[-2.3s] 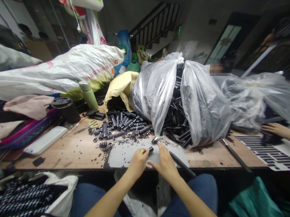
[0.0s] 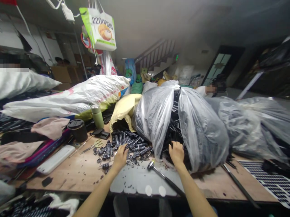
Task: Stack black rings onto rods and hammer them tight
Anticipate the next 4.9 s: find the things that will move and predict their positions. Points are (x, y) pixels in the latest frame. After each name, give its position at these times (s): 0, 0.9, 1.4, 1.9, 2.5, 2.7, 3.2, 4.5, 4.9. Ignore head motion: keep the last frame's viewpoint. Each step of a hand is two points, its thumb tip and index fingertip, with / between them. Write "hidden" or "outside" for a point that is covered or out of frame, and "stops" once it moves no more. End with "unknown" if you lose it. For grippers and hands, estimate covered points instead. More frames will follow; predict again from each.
small hammer with black handle: (166, 178) (166, 178) (166, 178) (166, 178) (166, 178) (166, 178) (166, 178) (166, 178) (169, 173)
rod stacked with black rings: hidden (132, 158) (126, 161) (133, 162) (144, 158) (140, 163) (136, 171) (141, 174) (145, 175)
wide black plastic strip: hidden (145, 157) (279, 126) hidden hidden hidden hidden hidden hidden
black plastic channel piece: hidden (150, 177) (157, 178) (157, 178) hidden hidden hidden hidden hidden
black plastic channel piece: hidden hidden hidden hidden (151, 162) (149, 171) (147, 173) (156, 175) hidden
left hand: (127, 149)/(128, 144) (139, 156)/(137, 158) (131, 159)/(129, 157) (142, 161)/(139, 158) (151, 162)/(148, 164) (146, 163)/(145, 164) (139, 160)/(141, 157) (136, 180)/(143, 172) (142, 179)/(147, 173)
right hand: (171, 144)/(172, 143) (152, 162)/(152, 161) (230, 132)/(230, 133) (171, 144)/(171, 148) (146, 179)/(149, 149) (146, 191)/(147, 160) (144, 191)/(148, 156) (154, 182)/(153, 173) (160, 163)/(161, 160)

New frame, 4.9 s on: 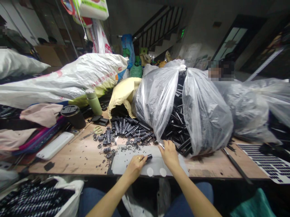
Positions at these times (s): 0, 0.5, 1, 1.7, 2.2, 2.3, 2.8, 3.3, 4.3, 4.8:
small hammer with black handle: (171, 159) (164, 171) (143, 173) (167, 163) (170, 162) stops
rod stacked with black rings: hidden hidden hidden hidden hidden (134, 150) (133, 154) (135, 148) (145, 161) (146, 158)
black plastic channel piece: hidden hidden hidden hidden hidden hidden (148, 165) (155, 160) (147, 163) hidden
left hand: (143, 162)/(148, 157) (140, 161)/(146, 156) (149, 172)/(149, 157) (126, 136)/(128, 136) (125, 150)/(126, 150) (127, 157)/(128, 156) (149, 159)/(149, 165) (138, 147)/(138, 142) (147, 155)/(148, 150) (142, 161)/(148, 156)
right hand: (160, 148)/(162, 145) (167, 171)/(166, 177) (149, 176)/(149, 182) (169, 162)/(172, 167) (168, 143)/(171, 145) (170, 143)/(171, 146) (146, 184)/(147, 155) (152, 173)/(156, 148) (143, 172)/(146, 148) (171, 163)/(172, 167)

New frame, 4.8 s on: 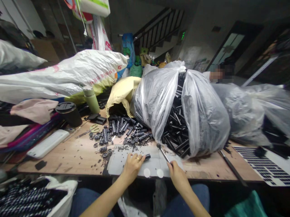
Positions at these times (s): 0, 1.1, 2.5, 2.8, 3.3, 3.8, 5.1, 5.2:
small hammer with black handle: (170, 164) (161, 164) (170, 166) stops
rod stacked with black rings: (144, 158) (147, 166) hidden hidden hidden hidden hidden hidden
rod stacked with black rings: hidden hidden (121, 151) (112, 154) (117, 152) (115, 154) (116, 156) (114, 155)
left hand: (140, 161)/(145, 156) (145, 164)/(149, 159) (121, 154)/(122, 146) (116, 151)/(117, 149) (120, 151)/(120, 146) (119, 153)/(119, 147) (117, 155)/(118, 149) (116, 154)/(117, 149)
right hand: (169, 164)/(169, 168) (160, 165)/(162, 171) (126, 143)/(125, 146) (122, 143)/(121, 146) (120, 144)/(121, 147) (119, 147)/(121, 149) (117, 141)/(115, 141) (117, 142)/(115, 141)

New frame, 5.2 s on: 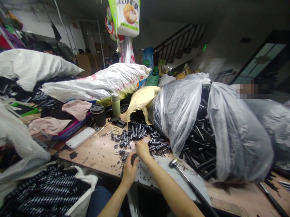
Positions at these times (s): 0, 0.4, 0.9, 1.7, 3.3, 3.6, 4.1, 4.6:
rod stacked with black rings: (134, 159) (138, 157) (137, 160) (141, 160) (154, 158) (154, 157) (154, 156) (153, 159)
black plastic channel piece: hidden hidden hidden hidden (190, 157) (166, 165) (158, 168) (159, 166)
left hand: (136, 158)/(136, 153) (141, 157)/(142, 151) (139, 159)/(138, 151) (144, 160)/(144, 154) (162, 157)/(160, 155) (169, 161)/(164, 162) (161, 155)/(160, 152) (157, 157)/(156, 151)
right hand: (136, 146)/(134, 145) (143, 153)/(141, 149) (144, 163)/(137, 157) (148, 152)/(145, 151) (191, 161)/(189, 158) (164, 177)/(167, 158) (159, 172)/(160, 151) (156, 176)/(162, 152)

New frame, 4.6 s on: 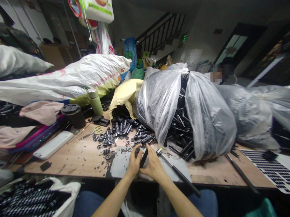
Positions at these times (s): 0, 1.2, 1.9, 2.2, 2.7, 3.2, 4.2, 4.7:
small hammer with black handle: (177, 171) (177, 171) (175, 169) (170, 172) (158, 170) (181, 174) stops
rod stacked with black rings: (137, 153) (142, 163) (149, 160) (149, 161) (150, 164) hidden hidden hidden
left hand: (141, 151)/(140, 145) (144, 149)/(147, 149) (145, 163)/(150, 158) (154, 174)/(153, 159) (149, 169)/(153, 163) (131, 126)/(131, 120) (161, 151)/(158, 153) (151, 165)/(156, 162)
right hand: (141, 169)/(146, 145) (142, 174)/(144, 147) (173, 171)/(172, 176) (168, 171)/(167, 179) (159, 168)/(158, 175) (174, 151)/(175, 152) (158, 168)/(152, 165) (161, 150)/(151, 160)

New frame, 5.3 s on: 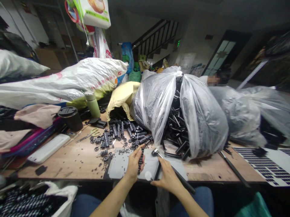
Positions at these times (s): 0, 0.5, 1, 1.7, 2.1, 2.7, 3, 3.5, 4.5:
small hammer with black handle: (174, 169) (174, 169) (174, 169) (174, 169) (174, 169) (173, 165) (170, 172) (146, 176) (168, 162)
rod stacked with black rings: (141, 160) (134, 162) (136, 162) (139, 162) (141, 163) (145, 162) (144, 160) (144, 161) hidden
black plastic channel piece: (158, 171) (158, 170) (157, 170) (143, 162) (143, 163) hidden hidden hidden hidden
left hand: (142, 149)/(144, 144) (135, 162)/(133, 158) (140, 154)/(143, 146) (140, 147)/(143, 145) (144, 148)/(146, 152) (142, 165)/(148, 159) (140, 163)/(147, 159) (150, 177)/(148, 160) (134, 140)/(133, 137)
right hand: (154, 183)/(158, 158) (156, 182)/(160, 157) (156, 182)/(159, 157) (141, 180)/(145, 147) (142, 178)/(143, 148) (167, 166)/(169, 164) (168, 173)/(167, 180) (150, 177)/(150, 185) (164, 160)/(167, 161)

